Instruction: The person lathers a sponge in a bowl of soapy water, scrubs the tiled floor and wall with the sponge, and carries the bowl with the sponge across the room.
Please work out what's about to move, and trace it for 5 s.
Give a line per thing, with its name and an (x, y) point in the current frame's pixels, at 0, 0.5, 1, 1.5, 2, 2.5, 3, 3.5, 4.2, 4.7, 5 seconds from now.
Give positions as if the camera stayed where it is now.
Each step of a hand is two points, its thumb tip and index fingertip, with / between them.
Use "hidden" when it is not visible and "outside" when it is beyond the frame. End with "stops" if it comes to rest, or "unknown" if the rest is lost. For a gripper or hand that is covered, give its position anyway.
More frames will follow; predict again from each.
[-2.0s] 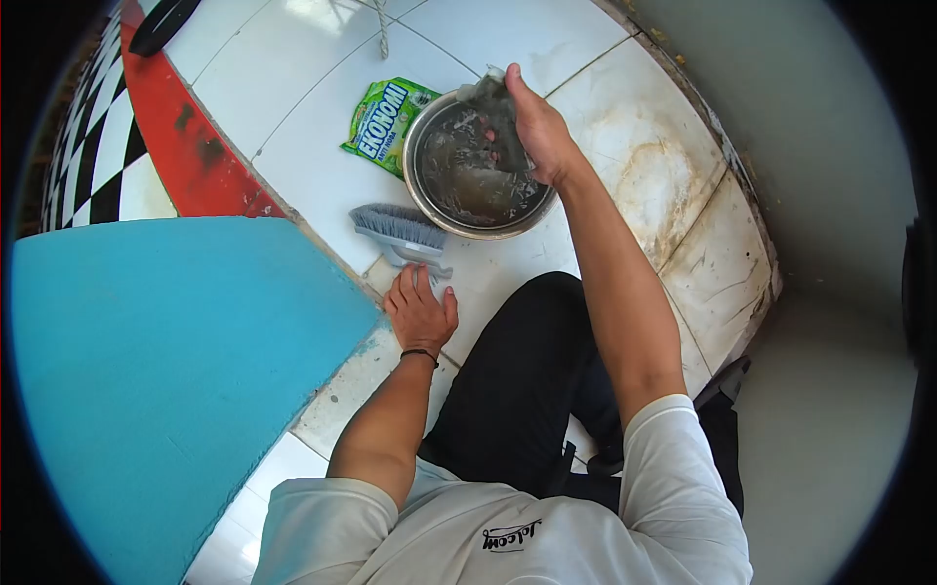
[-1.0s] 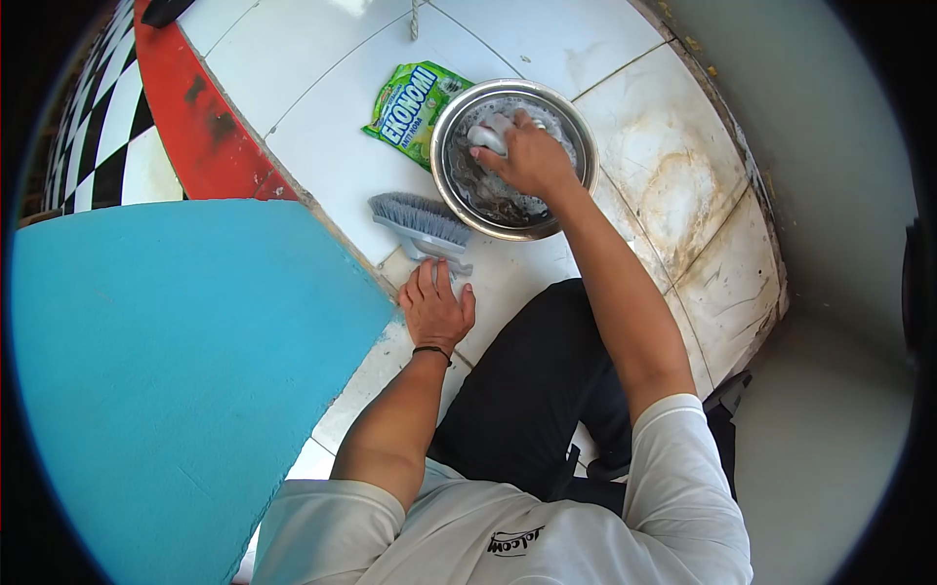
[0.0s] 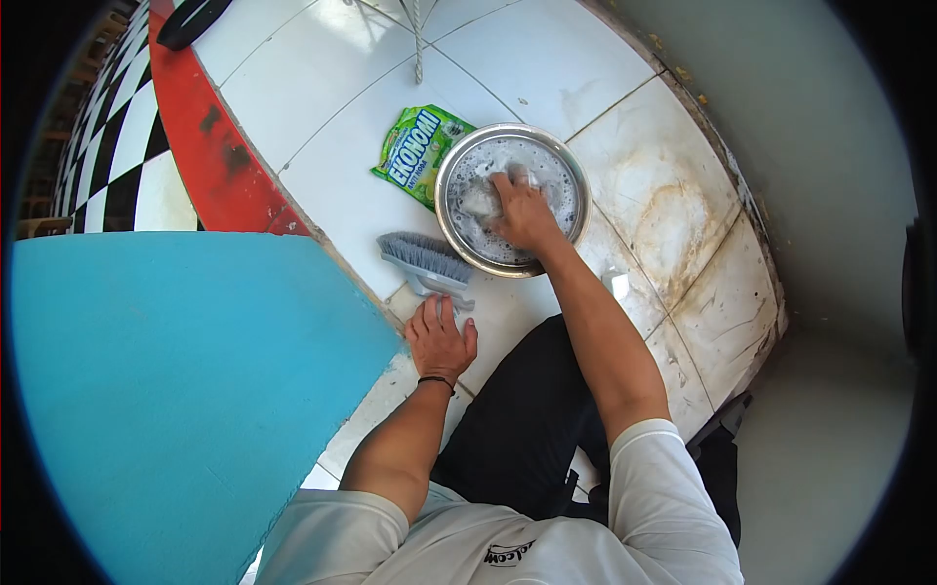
white rectangular sponge: (489, 196) (540, 180) (523, 175) (488, 191) hidden hidden hidden hidden (492, 199) stops
right hand: (492, 215)/(496, 177) (563, 128)/(522, 147) (517, 120)/(517, 146) (498, 218)/(490, 163) (505, 219)/(500, 180) (510, 214)/(499, 174) (510, 228)/(515, 230) (509, 231)/(515, 233) (515, 239)/(515, 243) (512, 229)/(507, 220) (498, 221)/(507, 177)

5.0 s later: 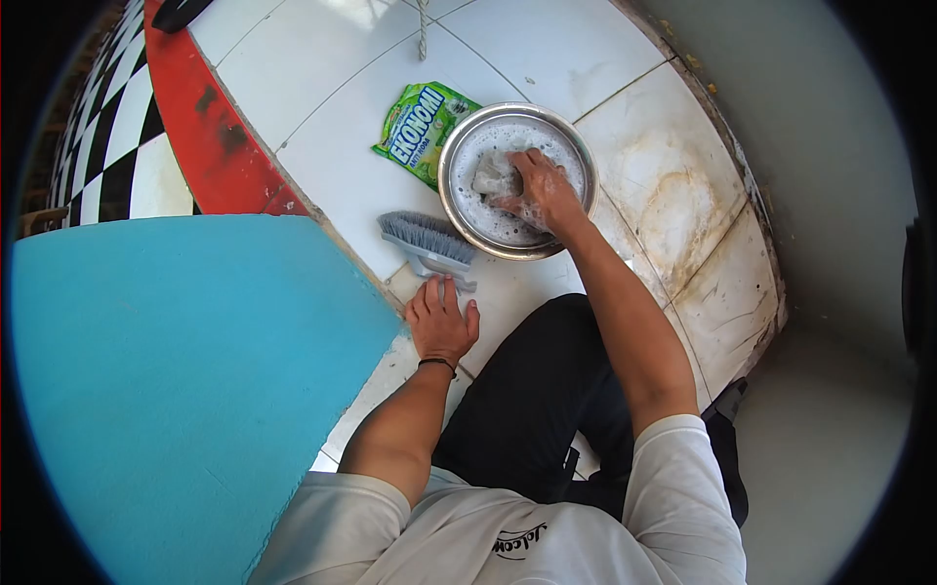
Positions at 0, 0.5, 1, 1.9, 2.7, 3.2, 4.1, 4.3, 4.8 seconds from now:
white rectangular sponge: (498, 174) (535, 162) (537, 160) (578, 125) (492, 175) hidden hidden hidden (528, 162)
right hand: (503, 202)/(513, 157) (565, 115)/(513, 126) (539, 102)/(525, 137) (630, 94)/(553, 114) (490, 202)/(490, 145) (510, 204)/(516, 210) (508, 210)/(515, 213) (508, 191)/(503, 163) (528, 178)/(530, 161)

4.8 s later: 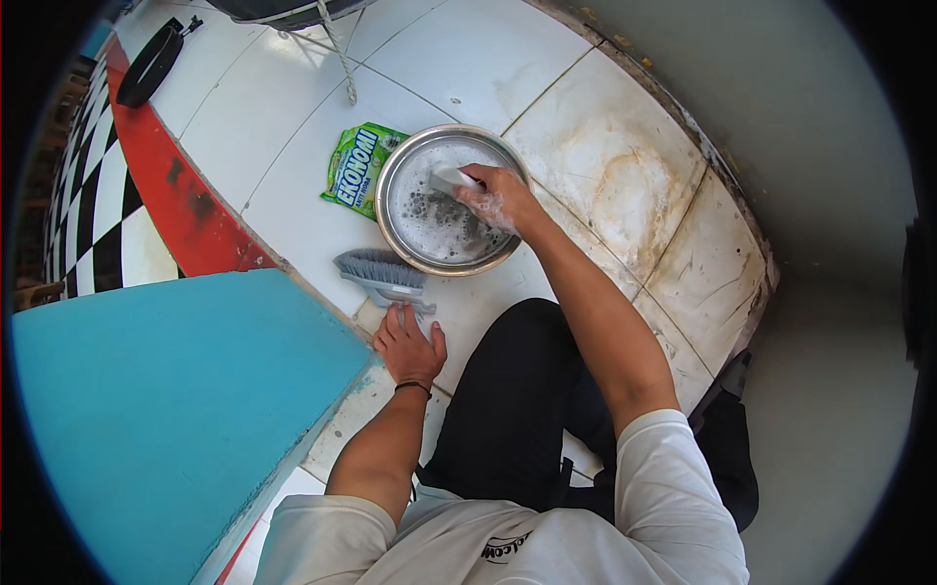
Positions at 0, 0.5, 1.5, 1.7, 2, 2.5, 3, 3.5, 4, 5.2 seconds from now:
white rectangular sponge: (455, 180) (464, 184) (441, 204) (441, 203) (452, 187) (604, 214) (605, 127) (549, 132) (667, 208) (695, 151)
right hand: (456, 196)/(459, 178) (478, 135)/(440, 167) (447, 226)/(426, 186) (454, 224)/(428, 187) (432, 185)/(432, 163) (595, 224)/(608, 191) (603, 134)/(610, 111) (544, 140)/(546, 112) (659, 214)/(676, 197) (676, 142)/(703, 144)

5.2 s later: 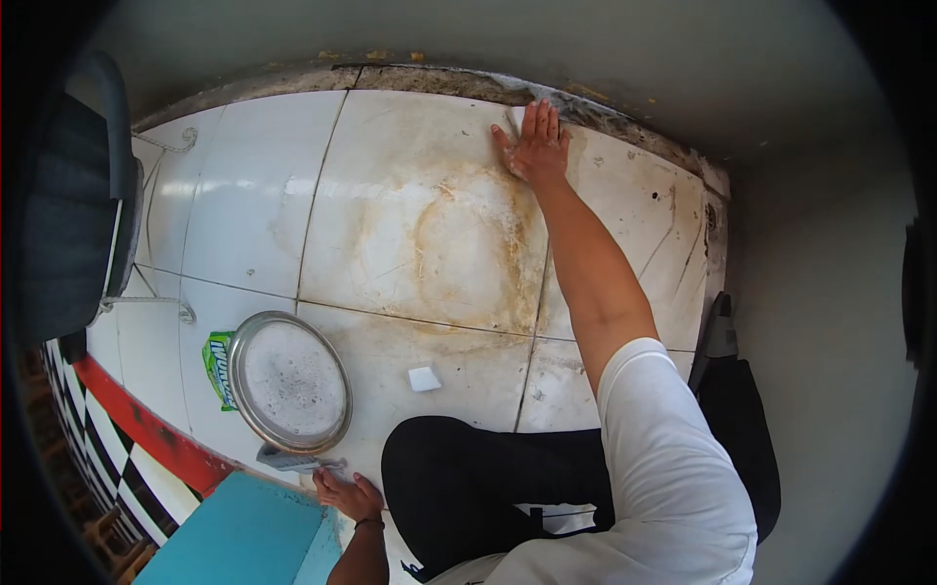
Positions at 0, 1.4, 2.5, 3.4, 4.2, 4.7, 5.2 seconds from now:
white rectangular sponge: (524, 121) (504, 195) (509, 122) (517, 135) (475, 129) (458, 294) (432, 111)
left hand: (353, 473)/(319, 466) (354, 476)/(320, 468) (356, 476)/(321, 468) (354, 474)/(320, 468) (596, 313)/(605, 300) (576, 436)/(602, 418) (561, 351)/(562, 297)
right hand: (492, 131)/(533, 104) (463, 220)/(508, 172) (474, 133)/(517, 107) (481, 151)/(523, 119) (443, 153)/(477, 109) (433, 332)/(461, 270) (402, 138)/(437, 93)

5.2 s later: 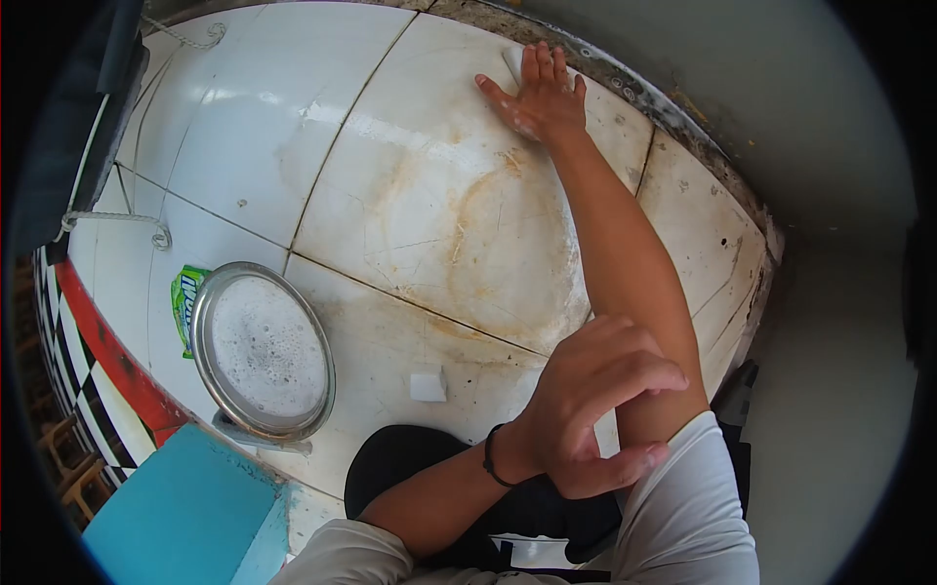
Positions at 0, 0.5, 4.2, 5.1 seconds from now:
white rectangular sponge: (523, 63) (512, 221) (469, 321) (451, 310)
left hand: (649, 448)/(673, 382) (669, 455)/(687, 404) unknown
right hand: (478, 83)/(532, 46) (466, 257)/(520, 197) (473, 368)/(469, 321) (431, 351)/(448, 285)

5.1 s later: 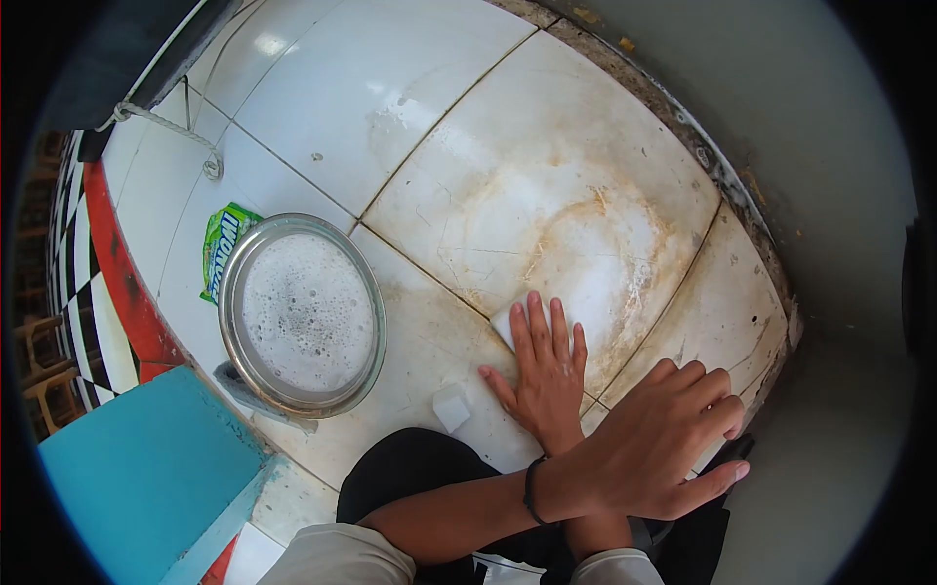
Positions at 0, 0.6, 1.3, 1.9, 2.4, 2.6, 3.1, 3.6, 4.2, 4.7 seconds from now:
white rectangular sponge: (515, 325) (571, 65) (680, 165) (393, 254) (499, 40) (612, 107) (667, 293) (746, 319) (806, 162) (808, 145)
left hand: (736, 466)/(722, 432) (705, 437)/(711, 392) (706, 461)/(717, 413) (693, 462)/(712, 397) (628, 366)/(613, 304) (630, 359)/(618, 297) (668, 359)/(670, 320) (681, 345)/(685, 315) (663, 331)/(664, 289) (661, 343)/(662, 294)
right hand: (484, 360)/(519, 299) (535, 78)/(575, 51) (636, 160)/(689, 152) (388, 283)/(389, 231) (474, 58)/(504, 29) (595, 118)/(619, 96) (657, 315)/(683, 284) (788, 314)/(757, 281) (829, 139)/(820, 159) (795, 127)/(792, 129)

